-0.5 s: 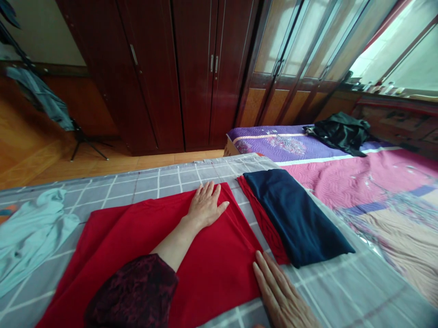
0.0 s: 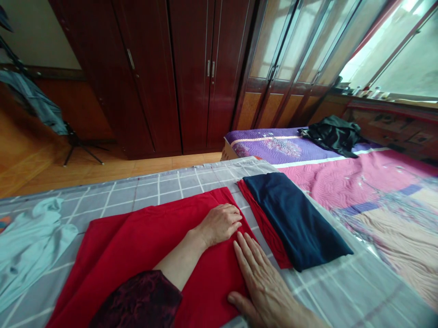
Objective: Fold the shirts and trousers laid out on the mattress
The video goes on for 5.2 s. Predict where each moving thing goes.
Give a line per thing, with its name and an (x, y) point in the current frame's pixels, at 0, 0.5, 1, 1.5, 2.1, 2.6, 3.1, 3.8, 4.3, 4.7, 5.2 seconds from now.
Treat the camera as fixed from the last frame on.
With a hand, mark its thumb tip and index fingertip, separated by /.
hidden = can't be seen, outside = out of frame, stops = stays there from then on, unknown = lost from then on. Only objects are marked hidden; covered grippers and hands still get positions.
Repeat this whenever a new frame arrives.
red folded garment: (161, 251) (161, 251) (161, 251) (161, 251) (161, 251) (161, 251) (161, 251) (161, 251) (161, 251) (167, 266) (144, 283)
left hand: (242, 224)/(243, 223) (247, 222)/(235, 197) (252, 220)/(233, 192) (247, 198)/(235, 180) (146, 235)/(138, 213) (185, 279)/(184, 238) outside/(106, 279) outside/(72, 326) (76, 307)/(82, 278) (46, 310)/(61, 284) (24, 310)/(45, 286)
right hand: (234, 291)/(237, 245) (234, 293)/(241, 241) (233, 292)/(242, 242) (237, 283)/(241, 243) (235, 281)/(238, 243) (177, 289)/(177, 242) (208, 267)/(211, 231) (245, 280)/(244, 241) (242, 235)/(246, 216) (234, 232)/(244, 234) (224, 234)/(226, 226)

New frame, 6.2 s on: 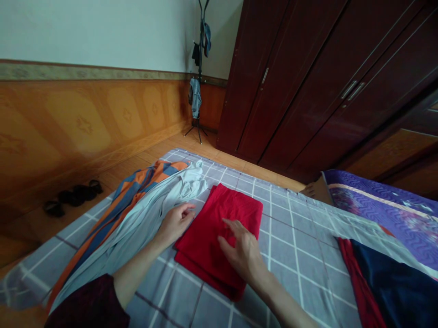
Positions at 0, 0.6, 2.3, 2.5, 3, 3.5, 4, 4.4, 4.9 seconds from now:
red folded garment: (219, 232) (224, 235) (237, 257) (236, 262) (232, 256) stops
left hand: (194, 211)/(196, 209) (190, 237)/(185, 240) (191, 293)/(184, 298) (199, 278)/(195, 282) (252, 247)/(257, 225) (240, 221)/(239, 203) (244, 230)/(242, 209) (243, 232)/(240, 208) (234, 220)/(231, 202)
right hand: (222, 239)/(221, 220) (250, 288)/(241, 283) outside outside (230, 301)/(228, 295) (230, 300)/(226, 294) (234, 303)/(229, 291) (235, 242)/(239, 213) (247, 229)/(253, 210)

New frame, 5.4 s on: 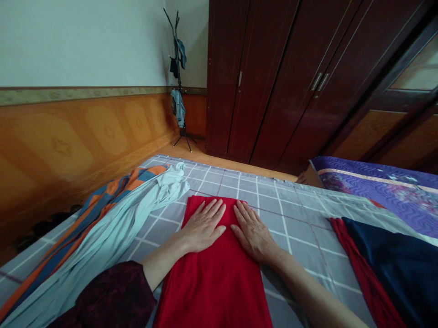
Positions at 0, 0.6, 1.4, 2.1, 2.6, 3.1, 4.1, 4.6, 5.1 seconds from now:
left hand: (223, 227)/(225, 207) (224, 231)/(221, 205) (216, 293)/(217, 245) (207, 317)/(203, 242) outside/(203, 251) (203, 317)/(218, 264) (201, 312)/(215, 265) outside outside
right hand: (233, 226)/(233, 207) (236, 227)/(234, 207) (219, 248)/(221, 221) (232, 280)/(239, 237) (221, 316)/(208, 284) (220, 312)/(212, 271) outside/(243, 280) outside outside

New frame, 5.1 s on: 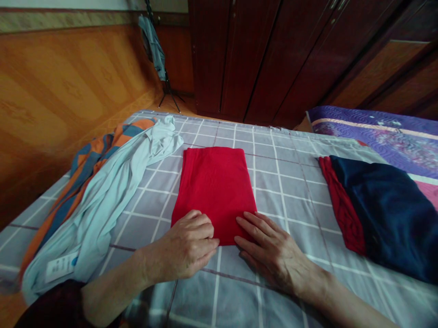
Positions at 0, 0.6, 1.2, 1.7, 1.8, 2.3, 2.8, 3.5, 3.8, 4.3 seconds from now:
red folded garment: (214, 191) (214, 191) (214, 191) (214, 191) (216, 197) (215, 198) (213, 199) (219, 199) (248, 210) outside
left hand: (217, 246)/(216, 249) (199, 241)/(191, 256) (191, 217)/(184, 229) (193, 147)/(190, 150) (191, 148)/(189, 151) (195, 149)/(195, 149) (212, 154)/(209, 154) (215, 156)/(211, 158) (234, 160)/(229, 161) (403, 151)/(377, 151)
right hand: (244, 249)/(235, 241) (268, 251)/(256, 244) (270, 240)/(264, 238) (264, 239)/(266, 237) (264, 239)/(266, 237) (262, 236)/(266, 237) (255, 225)/(257, 229) (265, 233)/(264, 224) (314, 252)/(308, 242) outside

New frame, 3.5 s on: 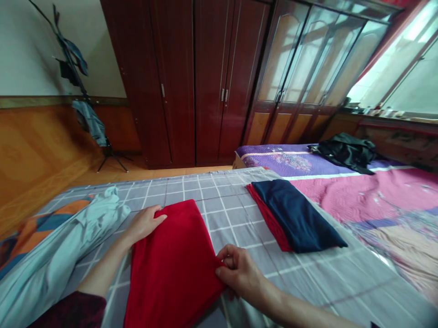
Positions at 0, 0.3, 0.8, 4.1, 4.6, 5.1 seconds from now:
red folded garment: (174, 260) (207, 258) (316, 224) hidden hidden (234, 175)
orange and blue striped shirt: (34, 232) (34, 232) (34, 232) outside outside (67, 253)
left hand: (166, 214)/(163, 217) (182, 212)/(179, 215) (264, 178)/(259, 179) outside (4, 220)/(20, 231) unknown
right hand: (218, 273)/(217, 265) (246, 269)/(246, 262) (358, 236)/(349, 237) unknown

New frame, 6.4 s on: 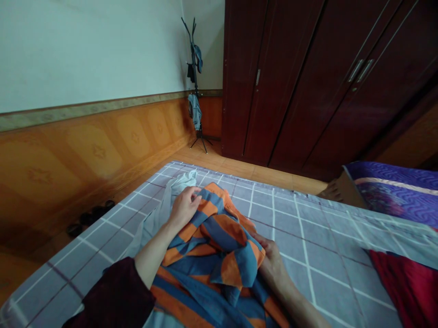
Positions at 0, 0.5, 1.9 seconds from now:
orange and blue striped shirt: (216, 260) (215, 262) (220, 274)
left hand: (199, 197)/(202, 191) (208, 211)/(209, 210) unknown
right hand: (240, 244)/(233, 235) (237, 248)/(234, 235) (254, 234)/(257, 219)

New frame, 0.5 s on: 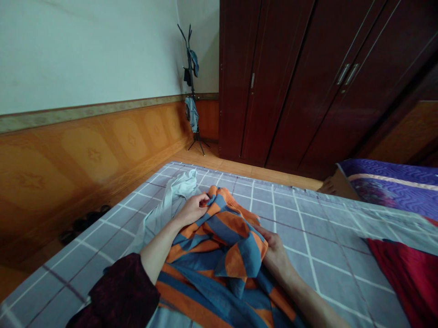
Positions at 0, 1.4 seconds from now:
orange and blue striped shirt: (219, 257) (225, 269)
right hand: (242, 240)/(237, 228) (257, 227)/(259, 213)

